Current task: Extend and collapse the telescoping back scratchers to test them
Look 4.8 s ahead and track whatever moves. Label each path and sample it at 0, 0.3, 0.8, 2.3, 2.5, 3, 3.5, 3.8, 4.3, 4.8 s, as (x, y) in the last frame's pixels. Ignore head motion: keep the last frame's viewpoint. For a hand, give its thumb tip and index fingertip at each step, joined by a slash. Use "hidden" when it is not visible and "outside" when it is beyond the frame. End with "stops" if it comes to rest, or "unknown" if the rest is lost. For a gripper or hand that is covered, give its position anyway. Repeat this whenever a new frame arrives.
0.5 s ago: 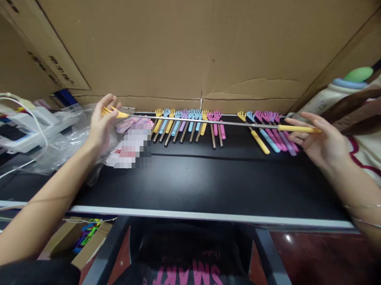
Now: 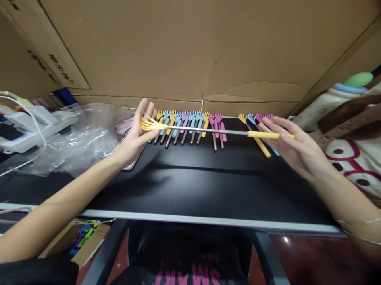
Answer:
yellow telescoping back scratcher: (217, 131) (219, 140) (215, 141) (207, 126) (208, 127) (223, 136) (210, 144) (209, 137) (210, 137) (215, 145)
left hand: (159, 133)/(148, 99) (172, 139)/(168, 111) (180, 140)/(181, 117) (101, 115)/(99, 123) (113, 117)/(115, 121) (160, 129)/(155, 136) (198, 142)/(189, 142) (183, 136)/(180, 136) (183, 138)/(180, 134) (185, 149)/(186, 142)
right hand: (278, 133)/(272, 121) (264, 138)/(255, 130) (250, 141)/(240, 134) (308, 145)/(313, 143) (304, 142)/(308, 139) (247, 140)/(256, 144) (210, 146)/(218, 144) (220, 142)/(231, 140) (225, 142)/(232, 140) (233, 149)/(233, 145)

